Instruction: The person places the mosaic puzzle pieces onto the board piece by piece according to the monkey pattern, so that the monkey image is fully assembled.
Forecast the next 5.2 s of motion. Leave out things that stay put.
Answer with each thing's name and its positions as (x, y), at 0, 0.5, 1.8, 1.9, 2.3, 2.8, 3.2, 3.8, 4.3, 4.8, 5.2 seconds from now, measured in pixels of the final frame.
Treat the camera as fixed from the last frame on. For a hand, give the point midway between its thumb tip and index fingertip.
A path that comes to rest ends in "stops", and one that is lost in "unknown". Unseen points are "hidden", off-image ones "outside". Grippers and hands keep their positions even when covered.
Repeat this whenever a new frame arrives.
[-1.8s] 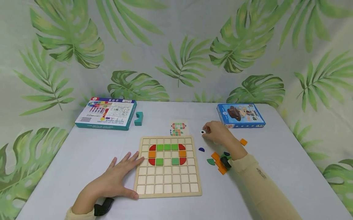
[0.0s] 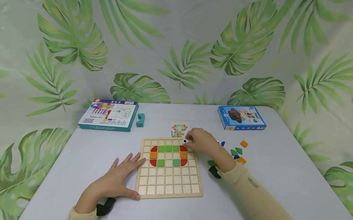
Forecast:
white round eye piece: (185, 141) (169, 150) (161, 155) stops
white round eye piece: (218, 142) (218, 142) (218, 142) (218, 142) (218, 142) (218, 142) (218, 142) (217, 141) (213, 141) (210, 140) (210, 140)
right hand: (188, 143) (172, 152) (164, 156) (164, 156) (165, 155) (187, 146) (210, 140) (216, 142) (213, 141) stops

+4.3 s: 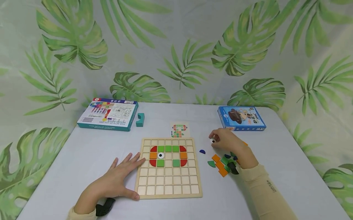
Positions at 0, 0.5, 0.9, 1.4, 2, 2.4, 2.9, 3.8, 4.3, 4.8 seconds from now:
white round eye piece: (213, 141) (210, 140) (210, 141) (203, 141) (181, 150) (176, 154) stops
right hand: (213, 142) (211, 141) (211, 141) (205, 142) (185, 152) (180, 155) (179, 156) (184, 149) (211, 140) (222, 144)

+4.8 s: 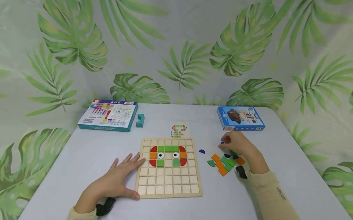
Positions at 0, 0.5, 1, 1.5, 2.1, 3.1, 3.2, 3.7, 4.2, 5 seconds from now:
blue semicircle piece: (222, 143) (222, 143) (222, 144) (220, 143) (195, 138) (150, 153) (148, 154) stops
right hand: (221, 144) (221, 144) (223, 145) (222, 144) (198, 140) (153, 153) (152, 154) (151, 155) (163, 150) (201, 149)

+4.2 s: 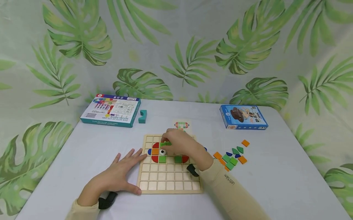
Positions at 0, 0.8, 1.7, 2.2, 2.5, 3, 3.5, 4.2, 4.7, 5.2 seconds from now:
blue semicircle piece: (206, 149) (203, 149) (203, 148) (202, 147) (199, 148) (192, 151) stops
right hand: (165, 147) (203, 147) (203, 149) (203, 149) (200, 149) (194, 153) (195, 153) (206, 152) (224, 155) (220, 157)

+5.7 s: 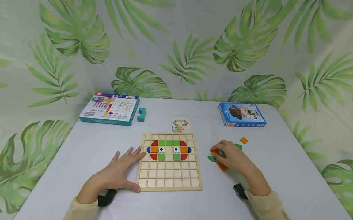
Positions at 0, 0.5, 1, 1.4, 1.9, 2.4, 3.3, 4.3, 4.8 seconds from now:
orange square tile: (215, 153) (215, 152) (212, 149) (193, 152) (171, 163) (169, 165) stops
right hand: (214, 153) (216, 152) (214, 151) (195, 154) (174, 163) (172, 164) (176, 162) (219, 159) (219, 157)

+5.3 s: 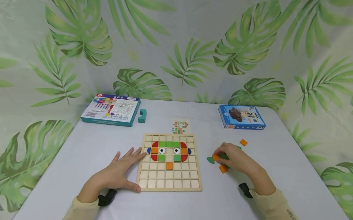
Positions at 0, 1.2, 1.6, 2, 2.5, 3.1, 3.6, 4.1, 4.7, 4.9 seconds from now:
orange square tile: (216, 158) (180, 156) (166, 162) (163, 165) stops
right hand: (217, 159) (182, 157) (169, 163) (165, 165) (164, 166) (163, 167) (166, 167) (199, 158) (228, 164) (226, 168)

